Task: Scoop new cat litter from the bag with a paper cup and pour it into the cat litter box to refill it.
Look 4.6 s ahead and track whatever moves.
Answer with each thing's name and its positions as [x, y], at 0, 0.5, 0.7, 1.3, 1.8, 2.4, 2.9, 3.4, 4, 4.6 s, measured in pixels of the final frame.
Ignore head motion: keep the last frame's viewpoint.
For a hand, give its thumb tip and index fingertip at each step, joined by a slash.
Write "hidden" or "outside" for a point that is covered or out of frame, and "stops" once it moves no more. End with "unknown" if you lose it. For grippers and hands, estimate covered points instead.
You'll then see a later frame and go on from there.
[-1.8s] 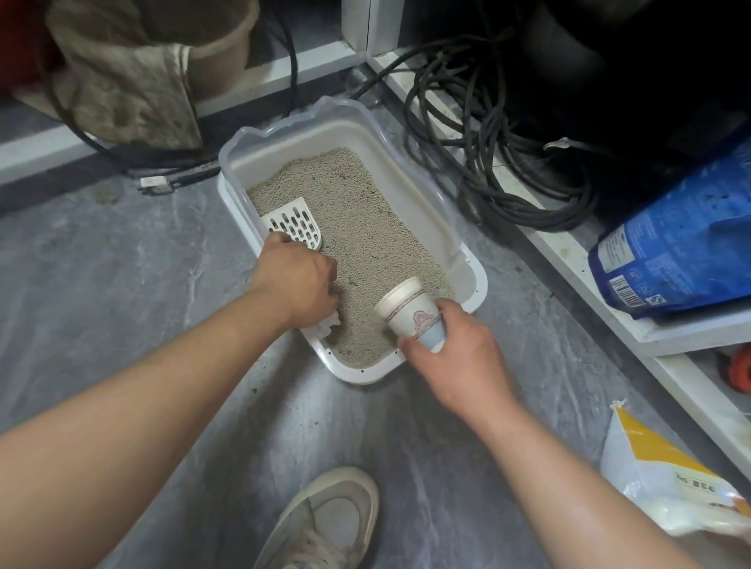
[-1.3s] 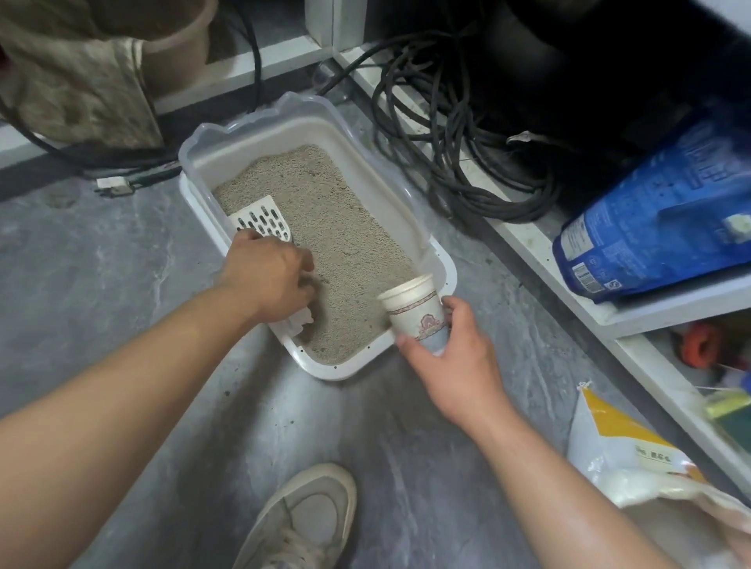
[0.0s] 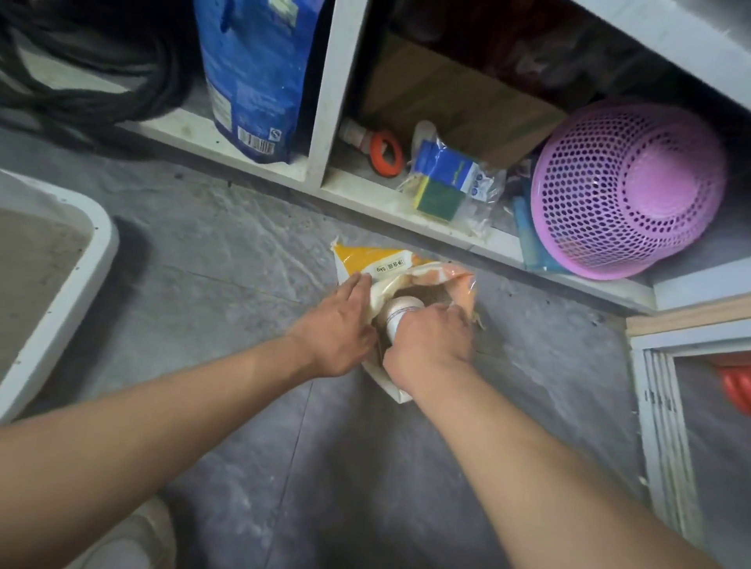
white paper cup: [402, 317] [399, 315] [400, 319] [411, 340] [394, 321] [63, 247] [2, 252] outside outside [3, 247]
left hand: [369, 327]/[362, 271] [369, 326]/[366, 274] [367, 327]/[368, 277] [368, 327]/[368, 276] [381, 335]/[378, 288] [141, 342]/[147, 278] outside outside outside outside
right hand: [400, 344]/[416, 326] [394, 337]/[410, 327] [392, 332]/[419, 326] [400, 332]/[420, 355] [371, 353]/[401, 329] [58, 285]/[93, 214] outside/[26, 229] outside/[28, 266] outside outside/[32, 240]

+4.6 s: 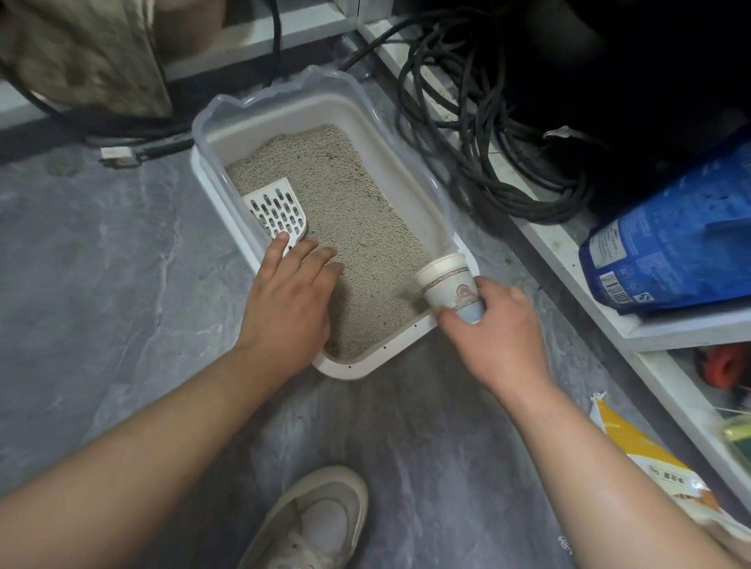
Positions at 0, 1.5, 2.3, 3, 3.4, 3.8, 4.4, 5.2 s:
white paper cup: [451, 289] [427, 338] outside [663, 526] [656, 522] [643, 534] [651, 537] [645, 553]
left hand: [308, 306]/[329, 267] [303, 314]/[324, 275] [562, 538]/[614, 518] [597, 558]/[627, 536] [590, 548]/[643, 533] [576, 539]/[629, 531] [577, 535]/[635, 539] [411, 448]/[454, 425]
right hand: [438, 308]/[460, 290] [415, 359]/[444, 322] outside [657, 530]/[657, 548] [646, 525]/[648, 546] [625, 535]/[669, 556] [632, 547]/[694, 549] [534, 436]/[536, 421]

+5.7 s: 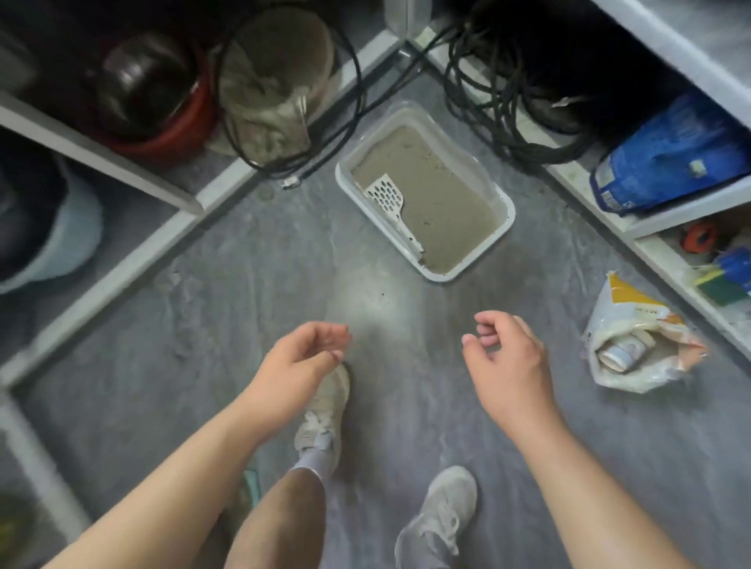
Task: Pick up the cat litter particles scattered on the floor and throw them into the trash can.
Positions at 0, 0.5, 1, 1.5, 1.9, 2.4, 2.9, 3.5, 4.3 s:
left hand: [334, 358]/[346, 338] [252, 321]/[260, 307] [272, 299]/[284, 289] [321, 289]/[332, 286] [332, 276]/[346, 275] [326, 287]/[342, 287] [336, 280]/[353, 283] [338, 266]/[362, 269] [332, 271]/[353, 274]
right hand: [470, 338]/[475, 319] [384, 328]/[390, 316] [385, 329]/[390, 319] [401, 323]/[402, 323] [387, 299]/[390, 299] [383, 296]/[383, 296] [383, 295]/[380, 291] [351, 292]/[351, 295] [385, 298]/[391, 298]

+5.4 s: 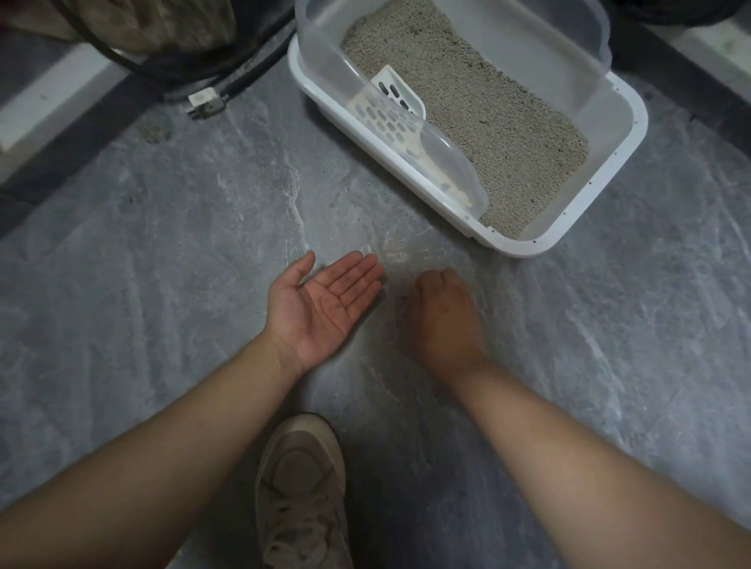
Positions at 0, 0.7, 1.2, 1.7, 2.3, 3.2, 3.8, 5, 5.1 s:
small bunch of cat litter particles: [327, 309] [327, 307] [327, 304] [321, 289] [312, 306] [318, 307] [320, 298] [325, 309] [325, 309]
left hand: [321, 258]/[362, 263] [325, 256]/[365, 263] [327, 252]/[372, 257] [330, 234]/[380, 241] [313, 256]/[355, 257] [317, 258]/[358, 261] [330, 250]/[378, 255] [330, 260]/[368, 263] [330, 260]/[368, 263]
right hand: [418, 302]/[425, 299] [419, 296]/[412, 288] [362, 296]/[369, 309] [340, 295]/[342, 290] [422, 319]/[429, 310] [412, 299]/[406, 293] [334, 303]/[335, 304] [409, 305]/[401, 287] [409, 307]/[405, 300]

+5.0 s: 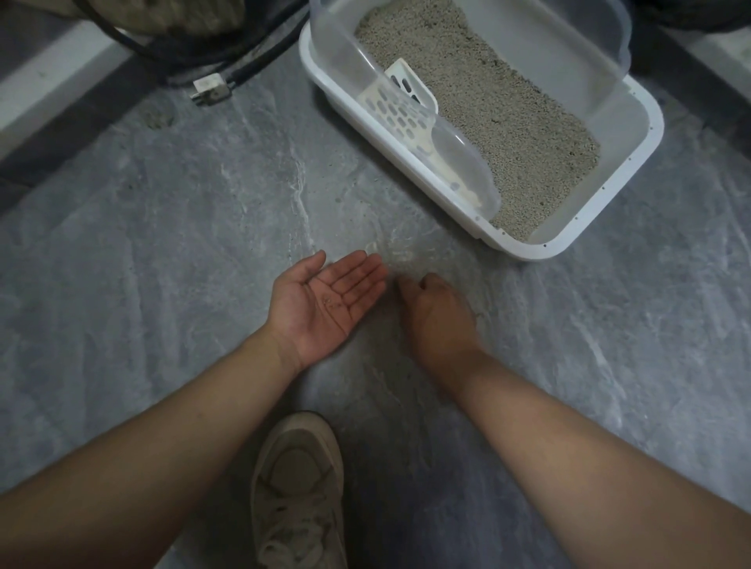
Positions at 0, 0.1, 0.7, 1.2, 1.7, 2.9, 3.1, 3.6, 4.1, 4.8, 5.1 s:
right hand: [414, 305]/[406, 286] [413, 307]/[410, 299] [425, 335]/[418, 332] [419, 307]/[415, 305] [408, 310]/[413, 317] [418, 312]/[424, 316] [409, 303]/[418, 312] [426, 311]/[419, 313] [429, 316]/[421, 316] [359, 306]/[370, 318] [336, 287]/[342, 291]

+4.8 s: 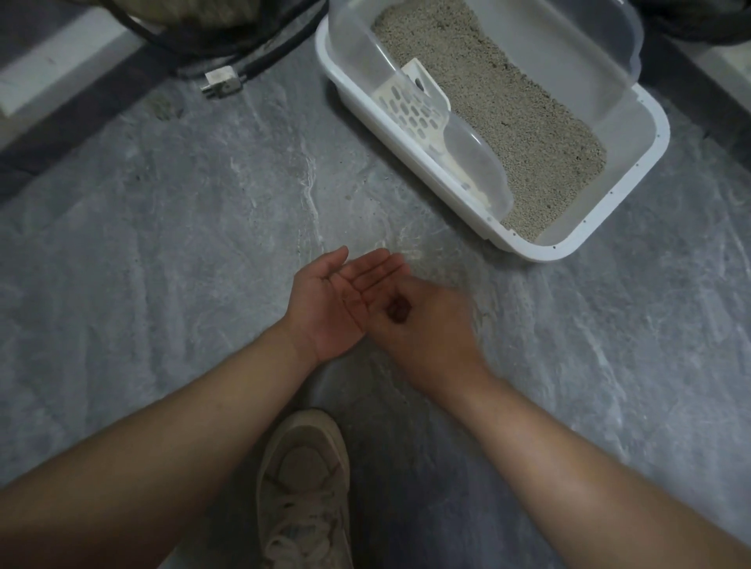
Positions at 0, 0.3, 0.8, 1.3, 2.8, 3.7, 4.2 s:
small bunch of cat litter particles: [346, 302] [344, 300] [340, 298] [341, 303] [330, 299] [330, 305] [319, 299]
left hand: [357, 253]/[396, 260] [358, 244]/[398, 251] [345, 250]/[384, 256] [348, 254]/[386, 261] [337, 252]/[375, 256] [337, 257]/[377, 260] [322, 255]/[359, 256]
right hand: [373, 303]/[383, 315] [350, 284]/[356, 288] [435, 337]/[423, 306] [449, 354]/[440, 346] [425, 311]/[433, 301] [355, 302]/[357, 297] [404, 301]/[401, 294]

